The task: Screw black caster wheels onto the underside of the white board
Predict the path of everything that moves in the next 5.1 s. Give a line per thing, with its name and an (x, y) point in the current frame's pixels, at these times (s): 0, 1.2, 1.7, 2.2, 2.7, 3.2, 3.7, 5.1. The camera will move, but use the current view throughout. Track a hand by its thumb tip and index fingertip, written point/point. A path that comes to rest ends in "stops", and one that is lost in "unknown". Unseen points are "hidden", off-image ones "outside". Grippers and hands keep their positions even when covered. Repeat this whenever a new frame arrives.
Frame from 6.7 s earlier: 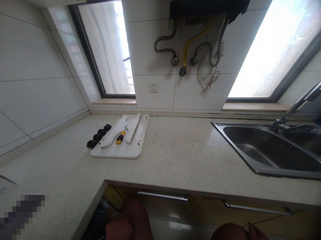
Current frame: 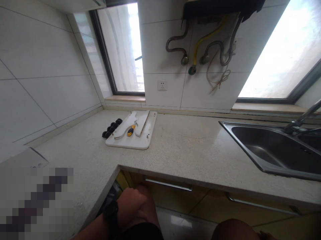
left hand: (145, 221)/(140, 211) (154, 203)/(154, 202) (146, 168)/(143, 178) (172, 180)/(176, 177) (168, 167)/(172, 160) (167, 167)/(172, 160) (167, 167)/(172, 160) (171, 177)/(173, 161)

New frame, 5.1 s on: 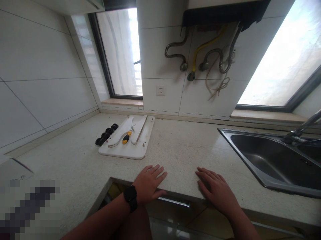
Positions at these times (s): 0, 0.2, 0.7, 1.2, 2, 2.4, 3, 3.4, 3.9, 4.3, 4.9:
large white rounded board: (128, 136) (128, 136) (129, 136) (129, 136) (133, 149) (133, 156) (132, 155) (136, 154) (151, 152) (160, 156) (177, 165)
white wavy-edged panel: (138, 129) (138, 129) (138, 129) (138, 129) (143, 140) (144, 145) (143, 145) (146, 144) (158, 145) (166, 149) (183, 161)
white wavy-edged panel: (121, 131) (121, 131) (121, 131) (122, 132) (123, 142) (122, 147) (123, 146) (129, 143) (141, 138) (152, 140) (169, 144)
yellow and black screwdriver: (127, 137) (127, 137) (128, 136) (128, 137) (131, 149) (130, 154) (129, 153) (131, 152) (142, 148) (150, 151) (163, 157)
left hand: (167, 195)/(169, 175) (158, 169)/(158, 160) (146, 153)/(140, 147) (146, 155)/(141, 146) (151, 179)/(147, 163) (143, 196)/(145, 176) (105, 160)/(98, 159) (115, 154)/(104, 150) (132, 152)/(123, 140) (139, 154)/(134, 140) (150, 156)/(150, 138)
right hand: (200, 181)/(196, 173) (201, 182)/(196, 173) (202, 182)/(197, 174) (202, 181)/(197, 174) (201, 181)/(197, 174) (202, 181)/(197, 174) (202, 182)/(197, 174) (203, 181)/(197, 174) (208, 179)/(204, 172) (214, 177)/(213, 170) (221, 181)/(222, 173)

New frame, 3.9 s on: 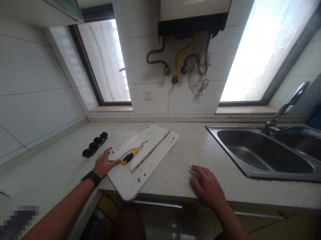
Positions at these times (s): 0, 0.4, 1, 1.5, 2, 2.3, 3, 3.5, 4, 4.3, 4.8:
large white rounded board: (142, 157) (152, 160) (166, 167) (167, 167) (166, 166) (165, 162) (165, 161) (166, 155) stops
white wavy-edged panel: (149, 149) (158, 152) (173, 162) (174, 162) (172, 163) (170, 161) (170, 161) (171, 155) (166, 155) (164, 158) (166, 160)
white wavy-edged panel: (132, 143) (142, 144) (158, 147) (158, 147) (159, 147) (160, 145) (162, 144) (162, 140) stops
yellow and black screwdriver: (133, 154) (141, 155) (153, 160) (153, 160) (153, 159) (150, 154) (150, 153) (151, 147) stops
left hand: (121, 159)/(111, 148) (128, 160)/(123, 147) (140, 161)/(140, 143) (129, 167)/(128, 156) (134, 209)/(138, 173) (127, 189)/(131, 165) (126, 184)/(130, 163) (132, 178)/(133, 155) (135, 177)/(134, 155) (132, 174)/(131, 158) (129, 167)/(132, 160)
right hand: (194, 176)/(191, 170) (200, 174)/(198, 168) (205, 177)/(205, 170) (209, 177)/(215, 164) (207, 181)/(212, 166) (204, 188)/(209, 172) (204, 194)/(210, 176) (207, 173)/(208, 162) (203, 164)/(200, 156) (203, 166)/(200, 159) unknown

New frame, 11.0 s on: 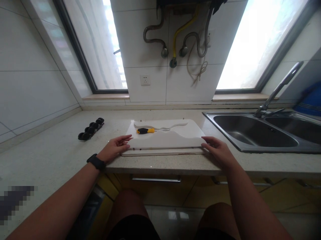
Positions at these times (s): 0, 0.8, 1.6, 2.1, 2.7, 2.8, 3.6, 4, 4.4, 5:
large white rounded board: (164, 137) (164, 137) (166, 137) (175, 142) (177, 151) (177, 151) (172, 147) (169, 144) (168, 142) (164, 144)
white wavy-edged panel: (166, 139) (167, 144) (168, 145) (162, 151) (148, 142) (147, 144) (147, 139) (149, 131) (151, 127) (148, 128)
white wavy-edged panel: (160, 124) (160, 124) (162, 124) (178, 128) (185, 134) (185, 135) (186, 137) (183, 141) (181, 140) (179, 140)
yellow and black screwdriver: (150, 131) (150, 131) (151, 131) (159, 129) (163, 126) (162, 127) (162, 126) (166, 123) (174, 122) (174, 123)
left hand: (130, 146)/(131, 136) (132, 149)/(134, 143) (132, 149)/(133, 143) (135, 136)/(137, 132) (172, 157)/(171, 141) (187, 183)/(188, 160) (170, 194)/(179, 174) (141, 171)/(150, 160) (149, 161)/(156, 150) (168, 166)/(162, 150)
right hand: (202, 144)/(201, 138) (200, 147)/(203, 143) (202, 149)/(205, 147) (199, 167)/(205, 167) (178, 207)/(169, 181) (191, 196)/(181, 186) (211, 175)/(205, 167) (192, 191)/(182, 180) (170, 190)/(166, 178) (189, 149)/(190, 139)

